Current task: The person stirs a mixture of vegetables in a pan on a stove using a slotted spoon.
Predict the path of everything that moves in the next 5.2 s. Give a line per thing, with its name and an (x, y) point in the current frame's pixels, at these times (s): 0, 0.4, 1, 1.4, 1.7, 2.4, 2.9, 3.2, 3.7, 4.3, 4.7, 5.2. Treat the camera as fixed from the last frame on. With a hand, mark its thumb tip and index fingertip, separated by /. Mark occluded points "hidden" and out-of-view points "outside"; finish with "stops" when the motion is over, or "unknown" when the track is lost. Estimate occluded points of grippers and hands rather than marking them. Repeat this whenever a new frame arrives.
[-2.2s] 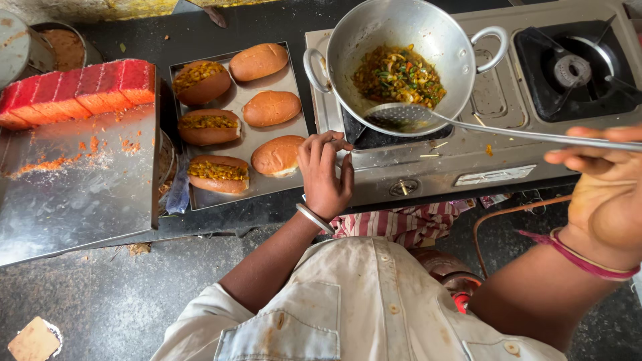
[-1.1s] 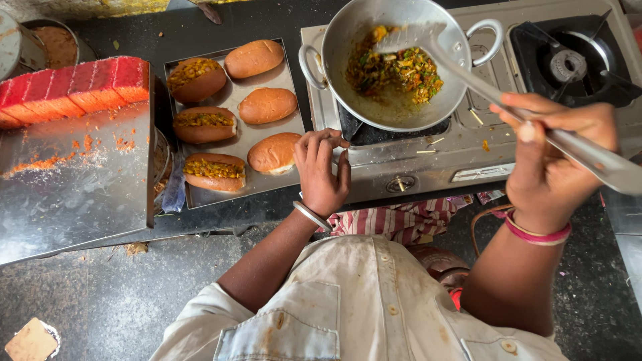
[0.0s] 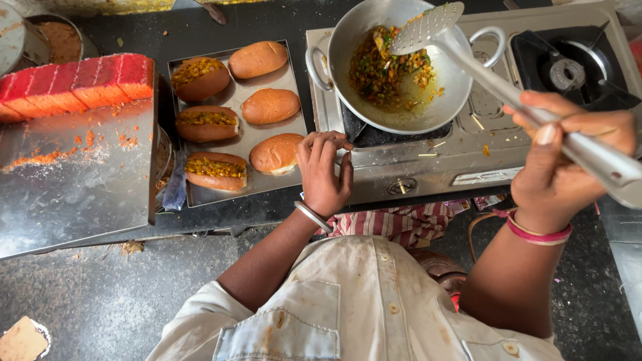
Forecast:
long metal slotted spoon: (497, 85) (497, 101) (494, 88) (492, 98) (504, 130) (479, 89) (499, 102) (488, 107) (495, 99) (492, 94) (499, 95) (500, 115)
yellow chopped vegetable mixture: (389, 70) (391, 67) (392, 62) (389, 63) (392, 66) (391, 65) (389, 83) (390, 72) (389, 72) (384, 70) (386, 72) (381, 70)
right hand: (544, 122)/(562, 120) (564, 127)/(560, 125) (552, 108)/(564, 114) (555, 118)/(559, 124) (590, 147)/(584, 149) (509, 101)/(518, 103) (638, 143)/(596, 132) (552, 114)/(549, 118) (560, 110)/(564, 118) (544, 105)/(542, 106) (560, 105)/(565, 106) (567, 131)/(558, 122)

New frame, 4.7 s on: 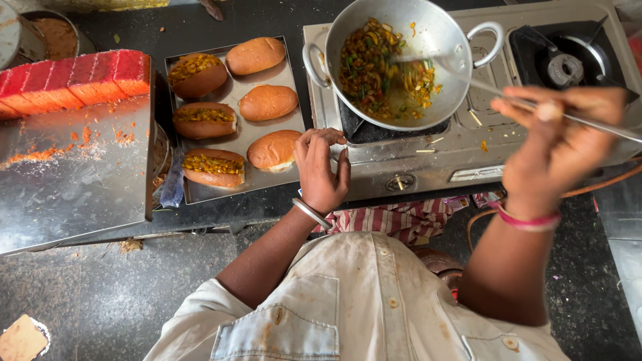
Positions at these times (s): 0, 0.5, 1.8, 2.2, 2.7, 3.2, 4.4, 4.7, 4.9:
long metal slotted spoon: (497, 92) (497, 112) (511, 119) (499, 109) (456, 135) (446, 113) (471, 126) (481, 122) (489, 141)
yellow chopped vegetable mixture: (383, 70) (378, 68) (386, 70) (388, 64) (396, 65) (399, 73) (401, 65) (396, 58) (395, 63)
right hand: (557, 102)/(562, 103) (564, 129)/(555, 120) (598, 108)/(601, 107) (615, 106)/(592, 109) (455, 128)/(456, 113) (473, 105)/(455, 103) (503, 116)/(480, 121) (518, 116)/(505, 119) (507, 162)/(507, 148)

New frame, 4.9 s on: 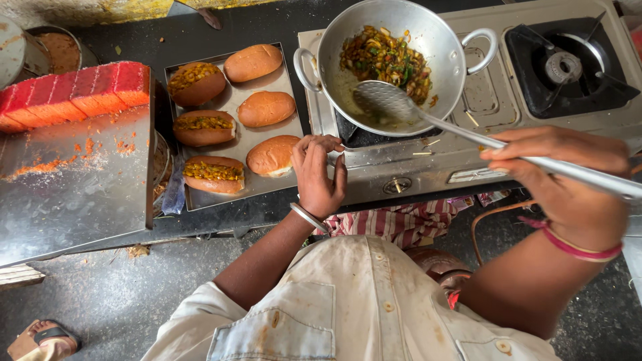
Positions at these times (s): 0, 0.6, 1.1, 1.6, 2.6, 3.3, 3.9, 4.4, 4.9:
long metal slotted spoon: (481, 139) (486, 107) (486, 108) (483, 80) (460, 91) (483, 132) (496, 124) (486, 112) (492, 126)
yellow chopped vegetable mixture: (386, 65) (382, 70) (381, 77) (381, 78) (383, 85) (394, 93) (392, 90) (390, 85) (384, 78)
right hand: (499, 160)/(500, 146) (496, 118)/(497, 121) (491, 115)/(490, 115) (494, 93)/(491, 90) (465, 101)/(461, 96) (511, 162)/(510, 144) (539, 144)/(526, 134) (541, 146)/(517, 130) (569, 127)/(547, 146)

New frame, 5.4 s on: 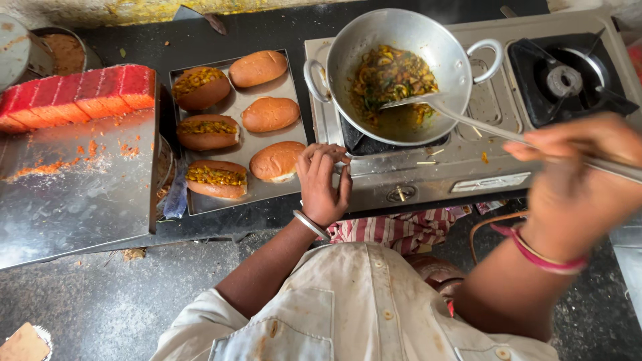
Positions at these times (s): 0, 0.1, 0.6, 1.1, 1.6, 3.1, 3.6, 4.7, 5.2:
long metal slotted spoon: (497, 131) (494, 124) (489, 114) (504, 151) (519, 131) (522, 82) (503, 90) (491, 114) (496, 105)
right hand: (560, 138)/(545, 143) (580, 150)/(553, 151) (563, 119)/(560, 135) (563, 177)/(578, 185) (537, 157)/(578, 164) (566, 93)/(601, 101) (598, 103)/(589, 102) (543, 117)/(504, 117) (545, 130)/(513, 114)

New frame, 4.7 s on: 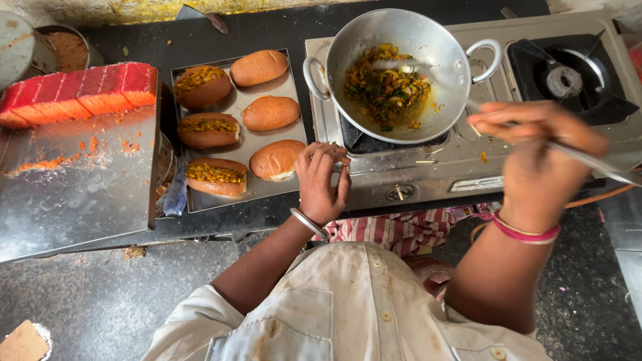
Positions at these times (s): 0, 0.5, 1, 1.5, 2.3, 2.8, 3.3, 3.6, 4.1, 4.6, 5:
long metal slotted spoon: (487, 112) (491, 103) (491, 98) (490, 115) (477, 114) (489, 113) (489, 117) (484, 119) (488, 127) (490, 123) (484, 123)
right hand: (537, 114)/(500, 115) (540, 128)/(508, 112) (547, 121)/(513, 107) (533, 111)/(506, 115) (547, 120)/(506, 125) (557, 116)/(514, 121) (583, 126)/(538, 125) (571, 122)/(529, 127) (571, 125)/(536, 134) (582, 123)/(539, 139) (559, 119)/(526, 131)

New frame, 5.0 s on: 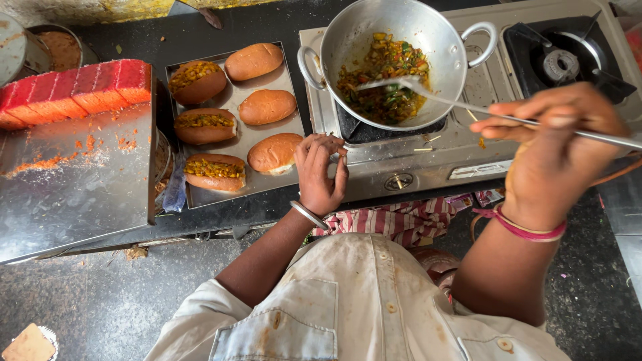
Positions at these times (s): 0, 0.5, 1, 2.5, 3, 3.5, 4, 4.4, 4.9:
long metal slotted spoon: (481, 109) (483, 98) (488, 99) (482, 111) (492, 104) (489, 135) (490, 116) (523, 138) (489, 83)
yellow chopped vegetable mixture: (384, 80) (384, 83) (386, 84) (388, 80) (387, 83) (390, 66) (388, 65) (384, 72) (385, 73)
right hand: (556, 102)/(523, 116) (607, 107)/(560, 113) (624, 123)/(572, 115) (560, 116)/(527, 118) (563, 115)/(530, 118) (533, 128)/(510, 134) (525, 114)/(507, 120) (626, 150)/(576, 160) (534, 84)/(515, 90)

